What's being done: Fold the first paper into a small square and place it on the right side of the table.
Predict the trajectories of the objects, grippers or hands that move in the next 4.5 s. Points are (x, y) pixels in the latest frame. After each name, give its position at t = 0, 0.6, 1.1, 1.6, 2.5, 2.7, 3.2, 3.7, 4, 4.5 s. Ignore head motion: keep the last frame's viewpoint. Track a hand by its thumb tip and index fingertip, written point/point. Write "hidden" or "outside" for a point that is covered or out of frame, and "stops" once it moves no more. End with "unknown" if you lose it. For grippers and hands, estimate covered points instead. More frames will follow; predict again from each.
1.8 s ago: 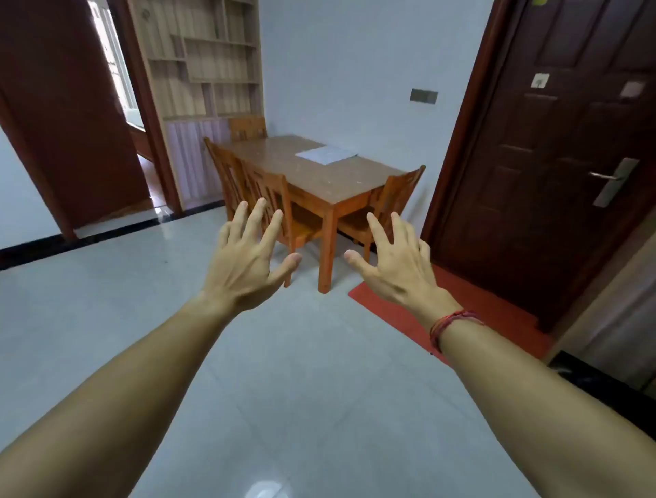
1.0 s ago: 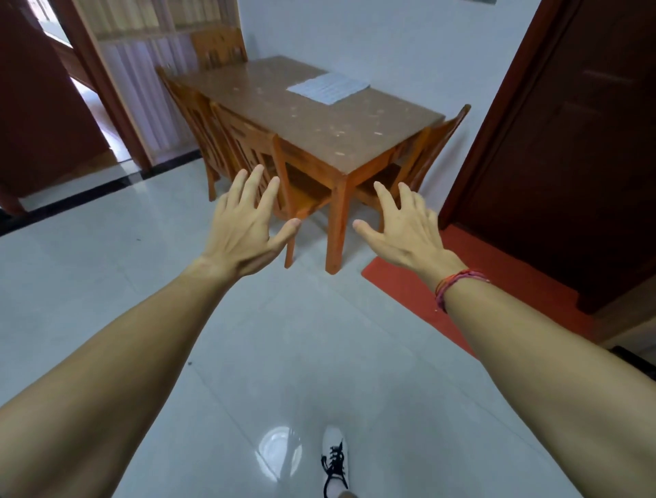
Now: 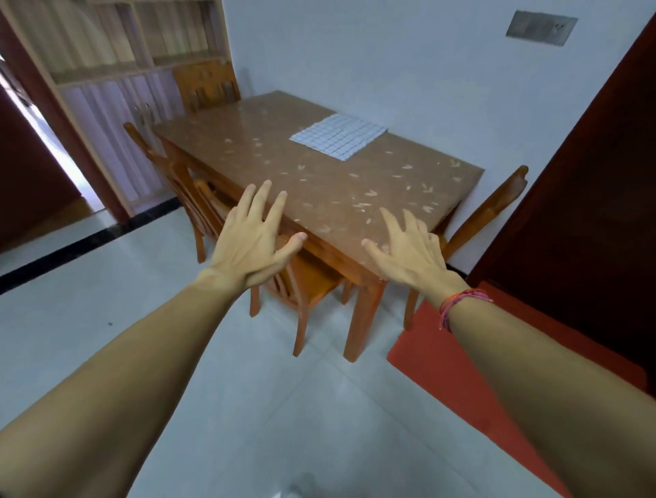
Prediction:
left hand: (301, 231)/(280, 192) (313, 161)/(300, 140) (306, 134)/(297, 121) (306, 122)/(302, 113) (326, 142)/(320, 137) (331, 148)/(326, 143) (336, 152)/(332, 144) (334, 150)/(332, 155) (337, 150)/(335, 152) (324, 154)/(326, 151)
right hand: (364, 238)/(384, 206) (352, 170)/(366, 152) (340, 143)/(352, 128) (338, 131)/(350, 122) (339, 147)/(348, 142) (340, 151)/(348, 145) (337, 155)/(342, 149) (342, 156)/(344, 149) (347, 156)/(345, 149) (352, 157)/(349, 153)

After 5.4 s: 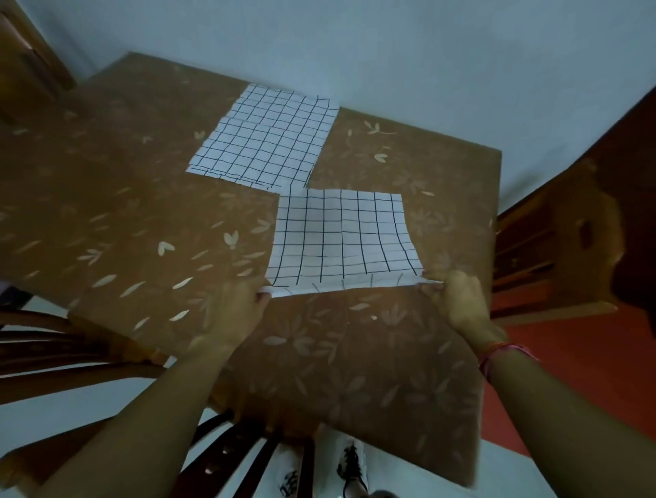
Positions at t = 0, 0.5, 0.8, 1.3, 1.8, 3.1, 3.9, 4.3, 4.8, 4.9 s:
white grid-patterned paper sheet: (342, 243) (347, 276) (347, 290) (355, 300) (357, 285) (354, 288) stops
left hand: (265, 290)/(267, 291) (263, 318)/(266, 318) (263, 310)/(259, 315) (281, 276)/(273, 284) (300, 243)/(296, 248) (329, 330)/(321, 305) (322, 325)/(310, 296) stops
right hand: (420, 285)/(424, 277) (430, 322)/(430, 312) (430, 328)/(436, 333) (431, 308)/(445, 321) (420, 277)/(424, 286) (411, 276)/(419, 277) (400, 278)/(414, 267) (328, 356)/(335, 325) (372, 362)/(391, 326) (389, 361)/(409, 327)

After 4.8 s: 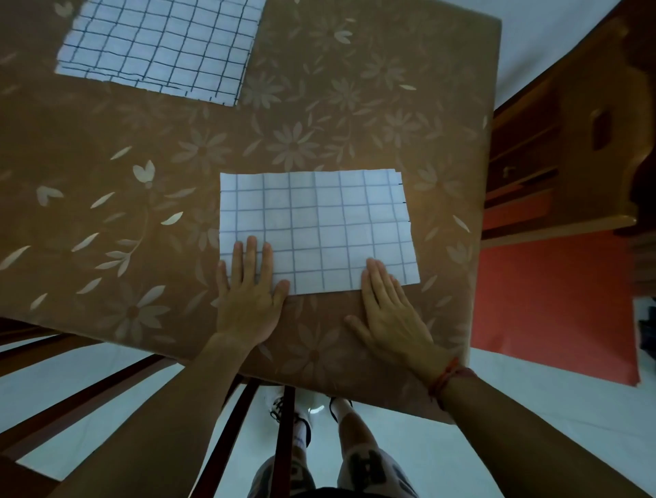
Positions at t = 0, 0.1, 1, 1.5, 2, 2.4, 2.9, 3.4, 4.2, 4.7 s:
white grid-patterned paper sheet: (317, 231) (316, 232) (318, 233) (318, 233) (316, 235) (330, 239) (328, 251) (325, 264) (314, 226) (321, 227)
left hand: (283, 280)/(264, 245) (284, 280)/(264, 245) (341, 291)/(339, 266) (348, 296)/(342, 265) (370, 296)/(355, 258) (344, 298)/(368, 265) unknown
right hand: (347, 314)/(367, 268) (367, 310)/(389, 267) (417, 252)/(421, 266) (405, 246)/(416, 260) (385, 277)/(385, 275) (420, 288)/(423, 245) unknown

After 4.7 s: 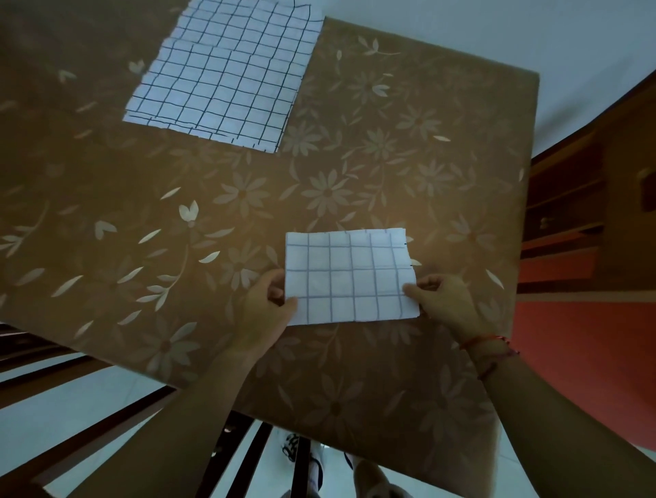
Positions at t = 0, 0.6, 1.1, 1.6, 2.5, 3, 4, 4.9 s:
white grid-patterned paper sheet: (351, 276) (351, 274) (349, 275) (350, 275) (349, 275) (351, 274) (344, 283) (345, 302)
left hand: (294, 298)/(292, 275) (303, 300)/(297, 271) (299, 305)/(292, 272) (298, 306)/(289, 275) (299, 307)/(291, 273) (324, 319)/(330, 302) (348, 330)/(347, 298) (318, 336)/(333, 302)
right hand: (405, 285)/(410, 293) (404, 281)/(409, 284) (410, 275)/(419, 269) (304, 365)/(316, 319) (401, 312)/(409, 294) (424, 284)/(420, 292) (385, 300)/(380, 306) (407, 304)/(419, 287)

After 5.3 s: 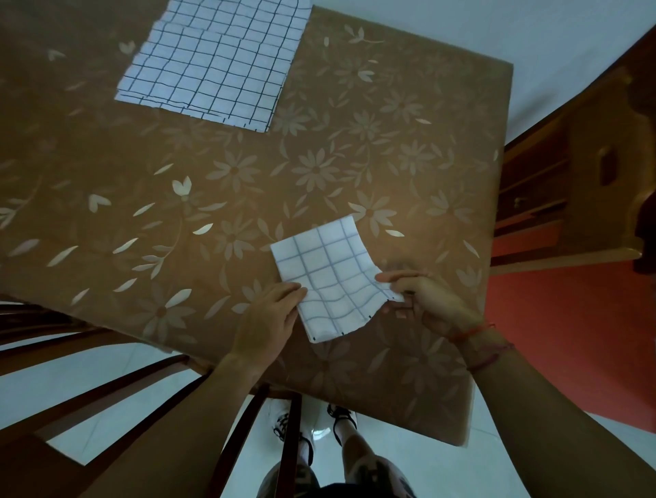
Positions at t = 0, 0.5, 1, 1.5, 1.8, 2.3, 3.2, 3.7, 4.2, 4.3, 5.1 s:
white grid-patterned paper sheet: (331, 278) (321, 277) (317, 273) (314, 267) stops
left hand: (292, 309)/(301, 289) (277, 307)/(284, 290) (280, 308)/(282, 304) (271, 287)/(270, 294) (267, 283)/(262, 273) (279, 279)/(274, 253) (278, 281)/(270, 252) (279, 280)/(270, 250) stops
right hand: (392, 291)/(375, 281) (380, 308)/(368, 286) (362, 297)/(356, 279) (351, 267)/(355, 268) (349, 263)/(351, 261) (350, 258)/(354, 257) (294, 327)/(311, 284) (337, 308)/(352, 285) (331, 233)/(330, 230) (329, 231)/(331, 233) unknown

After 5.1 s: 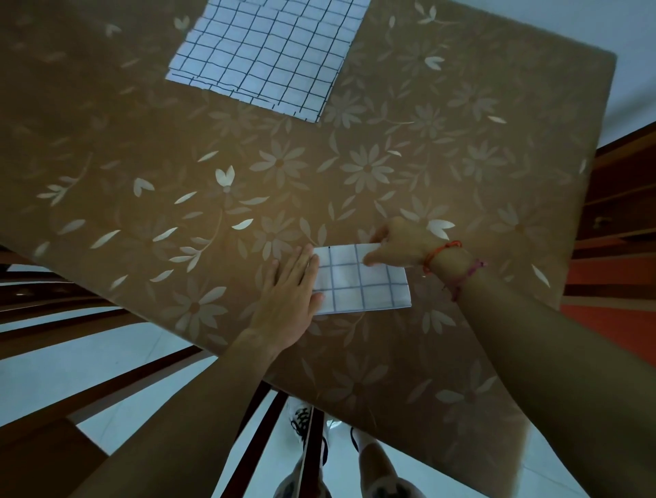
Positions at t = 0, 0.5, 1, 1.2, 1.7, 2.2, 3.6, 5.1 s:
white grid-patterned paper sheet: (360, 278) (381, 274) (379, 292) (379, 292) (374, 297) (371, 284) (370, 274) (366, 275)
left hand: (321, 289)/(314, 251) (334, 321)/(337, 278) (346, 335)/(358, 308) (344, 336)/(352, 310) (348, 332)/(357, 321) (341, 309)/(341, 307) (339, 289)/(338, 261) (340, 290)/(339, 259)

